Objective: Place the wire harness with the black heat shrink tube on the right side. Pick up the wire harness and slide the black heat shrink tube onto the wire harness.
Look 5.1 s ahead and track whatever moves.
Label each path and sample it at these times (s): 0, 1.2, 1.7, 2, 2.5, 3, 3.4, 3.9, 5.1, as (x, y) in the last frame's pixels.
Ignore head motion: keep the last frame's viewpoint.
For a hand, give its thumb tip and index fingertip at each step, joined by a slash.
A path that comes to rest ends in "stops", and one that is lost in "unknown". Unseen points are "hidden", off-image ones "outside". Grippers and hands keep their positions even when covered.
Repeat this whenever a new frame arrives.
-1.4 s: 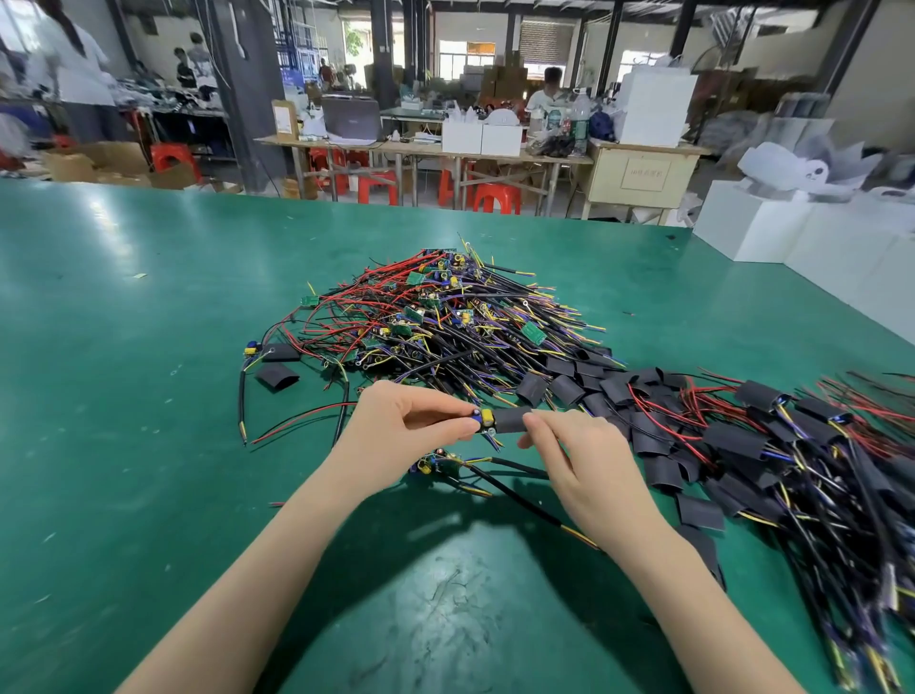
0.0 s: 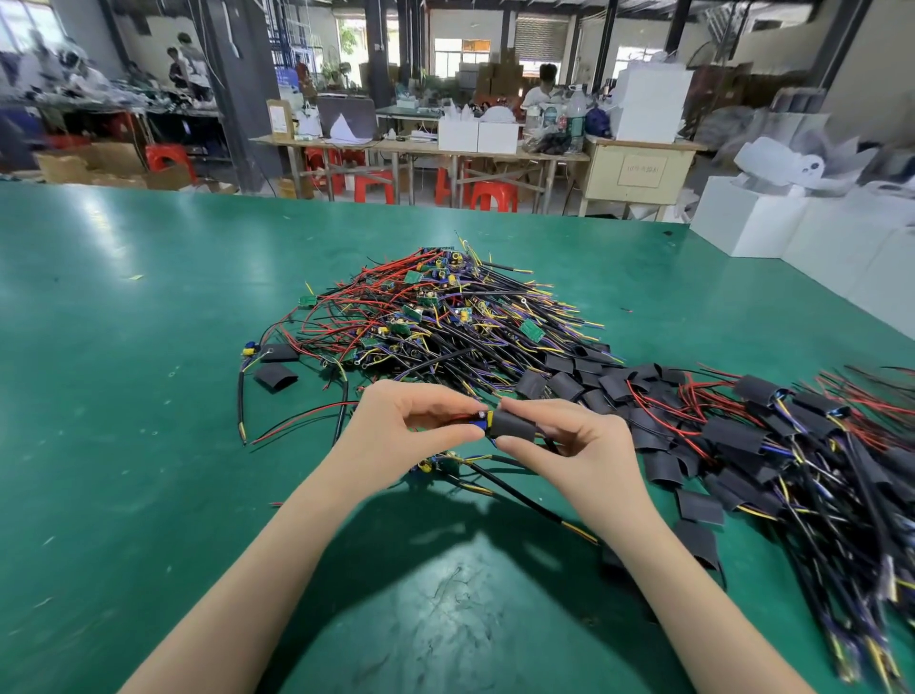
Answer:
wire harness with small circuit board: (488, 421) (494, 422) (511, 433) (533, 432) (719, 385) (834, 407) hidden hidden hidden
black heat shrink tube: (512, 425) (522, 425) (534, 438) (548, 435) (737, 391) (844, 412) hidden hidden hidden
left hand: (474, 432)/(483, 411) (479, 425)/(482, 416) (496, 442)/(503, 427) (522, 440)/(528, 422) (528, 434)/(537, 384) (506, 476)/(512, 457) (474, 395)/(477, 369) (424, 358)/(441, 352) (454, 370)/(473, 360)
right hand: (500, 444)/(502, 405) (516, 451)/(517, 409) (531, 456)/(523, 418) (548, 449)/(537, 419) (719, 399)/(717, 367) (794, 397)/(802, 376) (622, 449)/(672, 446) (609, 441)/(639, 440) (580, 436)/(580, 412)

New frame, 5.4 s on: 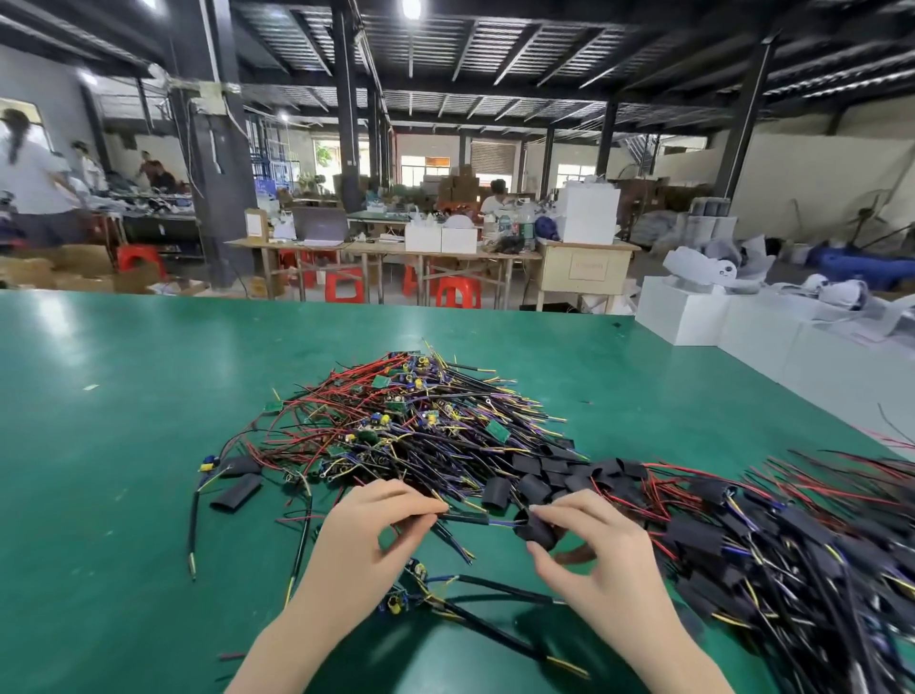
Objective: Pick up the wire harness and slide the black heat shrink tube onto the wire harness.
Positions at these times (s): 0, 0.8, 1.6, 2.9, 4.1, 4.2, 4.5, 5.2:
wire harness with small circuit board: (407, 521) (435, 518) (457, 513) (464, 558) (469, 549) (469, 549) (475, 553) (473, 557)
black heat shrink tube: (539, 529) (538, 537) (562, 525) (516, 555) (516, 545) (515, 545) (509, 559) (511, 558)
left hand: (434, 517)/(452, 511) (469, 565)/(467, 505) (431, 532)/(457, 500) (487, 580)/(473, 555) (486, 560)/(472, 555) (481, 553)/(478, 552) (476, 556)/(488, 544) (468, 573)/(472, 548)
right hand: (532, 547)/(525, 516) (527, 546)/(523, 538) (548, 536)/(544, 517) (504, 573)/(498, 533) (511, 566)/(501, 526) (510, 569)/(503, 527) (504, 575)/(493, 538) (509, 577)/(494, 539)

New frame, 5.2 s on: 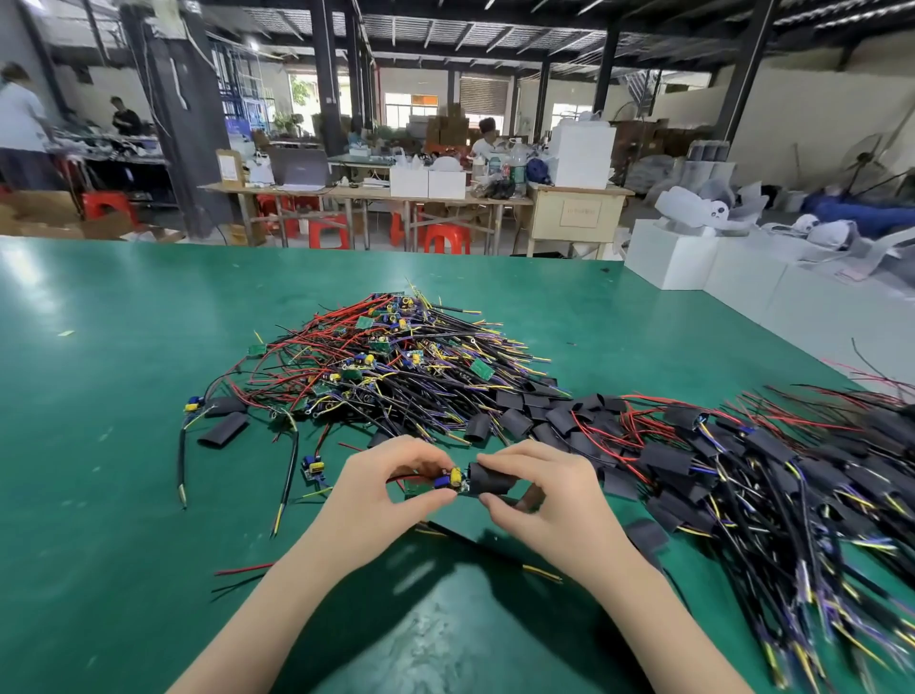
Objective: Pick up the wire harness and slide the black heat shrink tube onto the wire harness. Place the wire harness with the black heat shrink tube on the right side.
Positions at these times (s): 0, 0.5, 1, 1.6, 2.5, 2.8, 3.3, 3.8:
wire harness with small circuit board: (453, 479) (459, 485) (468, 482) (468, 480) (495, 451) (737, 408) (734, 435) (734, 435)
black heat shrink tube: (490, 479) (485, 488) (487, 485) (481, 480) (502, 453) (741, 409) (737, 435) (737, 435)
left hand: (449, 494)/(452, 471) (460, 498)/(456, 476) (456, 496)/(454, 474) (453, 493)/(454, 468) (446, 471)/(440, 439) (404, 447)/(415, 433) (419, 388)/(425, 366) (395, 383)/(401, 383)
right hand: (488, 496)/(474, 463) (484, 505)/(467, 474) (481, 504)/(474, 467) (476, 507)/(488, 461) (524, 465)/(509, 432) (737, 434)/(768, 415) (530, 458)/(541, 429) (559, 458)/(555, 436)

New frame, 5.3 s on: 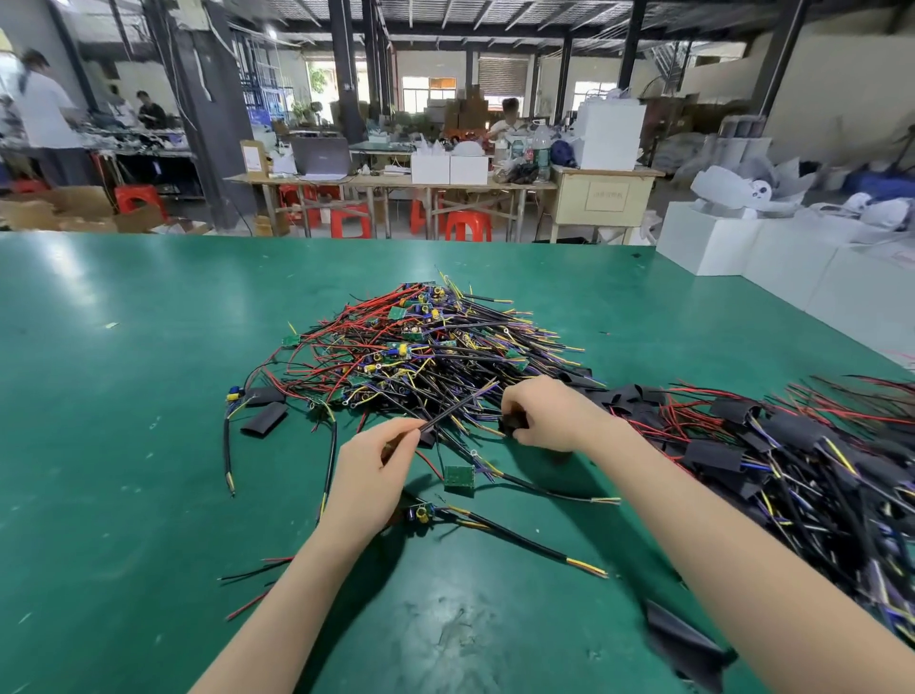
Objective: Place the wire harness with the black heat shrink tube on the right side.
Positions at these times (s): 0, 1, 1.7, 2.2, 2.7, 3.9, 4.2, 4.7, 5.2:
wire harness with small circuit board: (393, 446) (419, 463) (437, 478) (464, 453) (473, 464) (532, 478) (525, 479) (520, 473) (511, 481)
black heat shrink tube: (515, 419) (518, 431) (495, 468) (502, 453) (506, 472) (558, 483) (553, 483) (538, 475) (526, 481)
left hand: (413, 432)/(431, 427) (443, 452)/(459, 451) (445, 501)/(448, 472) (463, 462)/(471, 440) (467, 478)/(473, 449) (528, 492)/(530, 469) (519, 491)/(519, 472) (509, 489)/(504, 468) (506, 494)/(504, 474)
right hand: (521, 427)/(509, 415) (522, 440)/(515, 429) (498, 484)/(487, 464) (496, 464)/(485, 433) (510, 467)/(492, 448) (551, 499)/(546, 463) (545, 500)/(543, 466) (538, 498)/(539, 456) (545, 489)/(540, 465)

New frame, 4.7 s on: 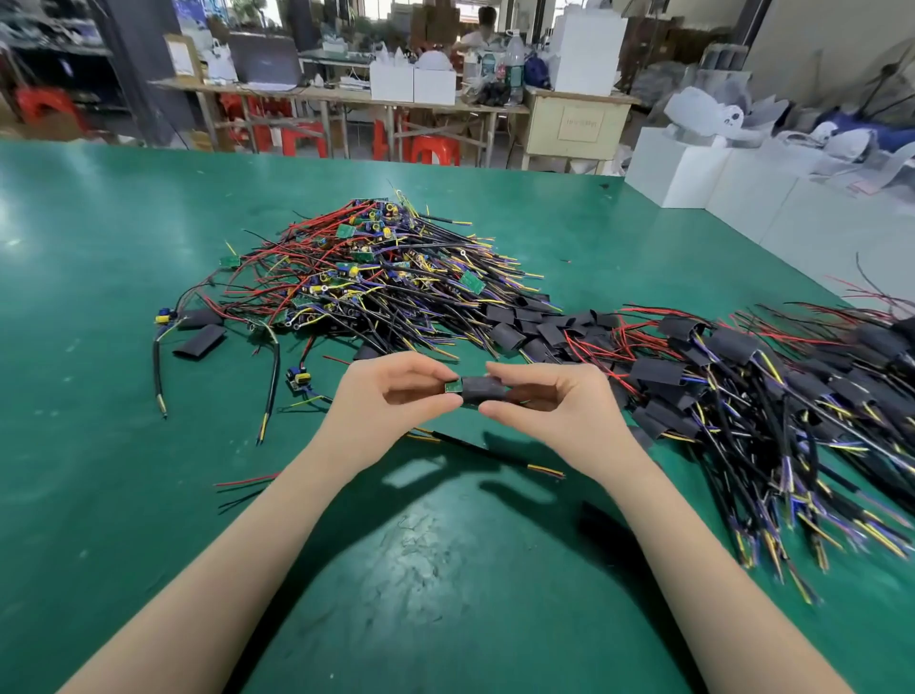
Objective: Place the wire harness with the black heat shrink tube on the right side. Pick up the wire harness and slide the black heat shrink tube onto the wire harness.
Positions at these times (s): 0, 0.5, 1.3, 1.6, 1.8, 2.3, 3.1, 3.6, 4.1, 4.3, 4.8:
wire harness with small circuit board: (466, 388) (458, 397) (456, 391) (454, 395) (455, 397) (464, 403) (459, 393) (475, 374) (724, 320) stops
black heat shrink tube: (485, 389) (474, 397) (472, 390) (468, 393) (468, 395) (478, 403) (469, 393) (484, 373) (725, 320) stops
left hand: (455, 404)/(450, 383) (453, 409)/(451, 389) (447, 405)/(450, 382) (445, 402)/(447, 378) (445, 405)/(452, 380) (449, 417)/(456, 388) (441, 401)/(439, 380) (442, 384)/(439, 373) (362, 350)/(372, 344) (350, 358)/(357, 343) (392, 368)/(395, 353)
right hand: (484, 411)/(486, 371) (492, 404)/(488, 381) (492, 393)/(482, 372) (488, 390)/(475, 374) (487, 392)/(474, 376) (473, 421)/(468, 371) (465, 412)/(459, 388) (489, 383)/(483, 359) (725, 341)/(780, 326) (611, 330)/(619, 302) (508, 423)/(490, 423)

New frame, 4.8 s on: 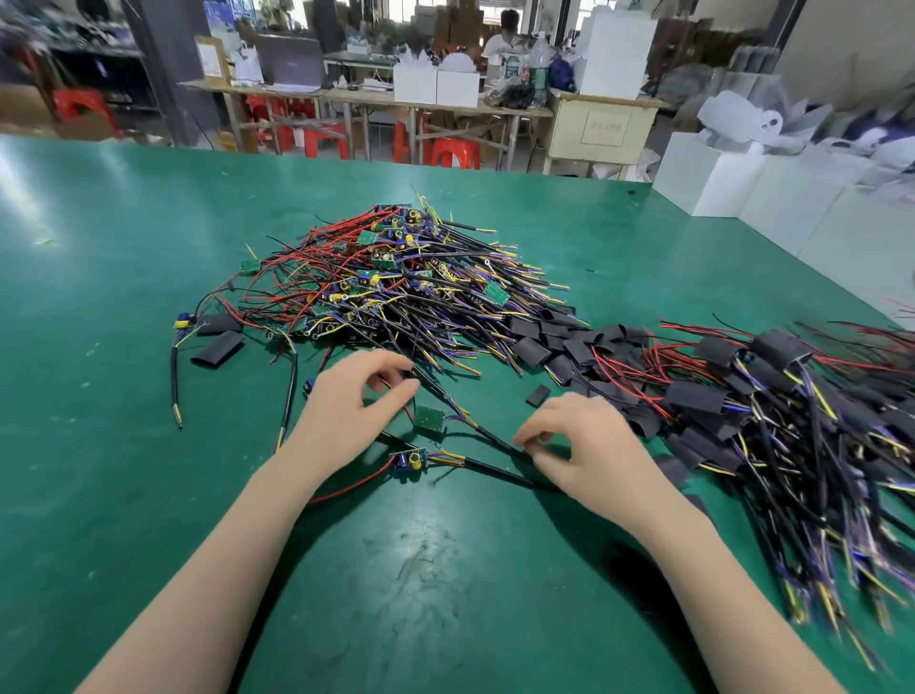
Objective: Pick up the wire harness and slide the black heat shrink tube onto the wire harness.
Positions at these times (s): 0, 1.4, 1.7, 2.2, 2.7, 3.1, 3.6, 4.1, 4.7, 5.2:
wire harness with small circuit board: (429, 421) (387, 395) (381, 378) (384, 382) (436, 412) (456, 428) (464, 417) stops
black heat shrink tube: hidden (591, 391) (572, 389) (572, 387) (507, 417) (520, 407) (504, 421) (502, 421) (497, 417) (491, 420)
left hand: (413, 385)/(417, 369) (406, 388)/(411, 391) (402, 369)/(405, 375) (406, 374)/(411, 380) (457, 404)/(459, 405) (453, 437)/(456, 419) (455, 420)/(455, 403) stops
right hand: (534, 448)/(515, 447) (595, 411)/(596, 368) (575, 409)/(567, 373) (570, 403)/(560, 375) (521, 432)/(498, 405) (527, 420)/(511, 394) (514, 436)/(491, 404) (509, 436)/(489, 401) (505, 433)/(486, 394) (502, 437)/(478, 395)

